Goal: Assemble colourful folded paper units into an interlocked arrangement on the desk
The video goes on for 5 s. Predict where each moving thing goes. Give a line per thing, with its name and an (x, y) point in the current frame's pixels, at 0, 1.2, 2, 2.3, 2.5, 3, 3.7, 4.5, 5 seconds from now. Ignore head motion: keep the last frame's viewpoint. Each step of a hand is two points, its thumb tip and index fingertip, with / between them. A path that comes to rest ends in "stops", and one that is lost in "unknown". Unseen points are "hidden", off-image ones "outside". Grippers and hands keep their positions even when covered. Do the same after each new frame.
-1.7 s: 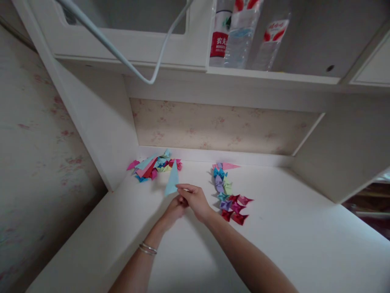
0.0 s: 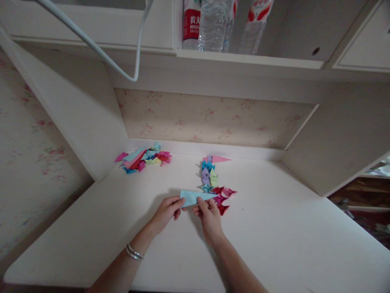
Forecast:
light blue folded paper triangle: (195, 198) (197, 196) (197, 195) (197, 196) (197, 196) (197, 195) (200, 196) (227, 156) (223, 157)
right hand: (200, 198)/(201, 203) (204, 196)/(204, 203) (204, 197)/(204, 203) (203, 197)/(205, 203) (203, 197)/(204, 204) (202, 197)/(204, 203) (205, 196)/(208, 200) (227, 160)/(227, 157) (223, 160)/(222, 158)

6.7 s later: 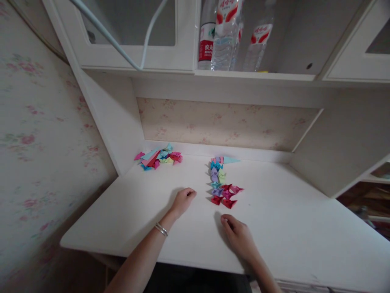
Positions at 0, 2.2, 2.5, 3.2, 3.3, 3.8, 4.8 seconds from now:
light blue folded paper triangle: (148, 155) (151, 155) (153, 157) (191, 180) (199, 188) (205, 190) (212, 184)
left hand: (195, 192)/(196, 196) (155, 158)/(148, 160) (152, 155)/(149, 158) (189, 178)/(190, 175) (197, 184)/(199, 182) (199, 184)/(198, 181) (198, 184)/(201, 194)
right hand: (224, 219)/(221, 219) (224, 214)/(220, 218) (225, 214)/(221, 219) (210, 193)/(207, 193) (210, 186)/(206, 187) (211, 189)/(209, 195) (218, 187)/(215, 194)

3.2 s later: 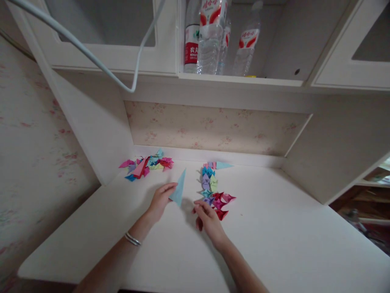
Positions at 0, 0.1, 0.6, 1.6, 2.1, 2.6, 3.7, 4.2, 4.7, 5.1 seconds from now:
light blue folded paper triangle: (179, 190) (187, 197) (193, 196) (200, 191) (201, 191) (200, 191) (201, 191) (202, 192) (205, 192) (207, 193)
left hand: (175, 188)/(177, 184) (184, 195)/(187, 193) (186, 194)/(186, 191) (186, 194)/(188, 205) (189, 198)/(191, 204) (189, 197)/(190, 205) (189, 200)/(188, 208) (191, 200)/(188, 211) (192, 200)/(191, 209) (191, 199)/(192, 208)
right hand: (197, 206)/(194, 205) (198, 198)/(194, 197) (198, 201)/(196, 207) (207, 198)/(204, 206) (206, 198)/(204, 205) (206, 198)/(203, 206) (207, 197)/(205, 206) (207, 197)/(206, 209) (208, 199)/(206, 210) (210, 198)/(207, 210)

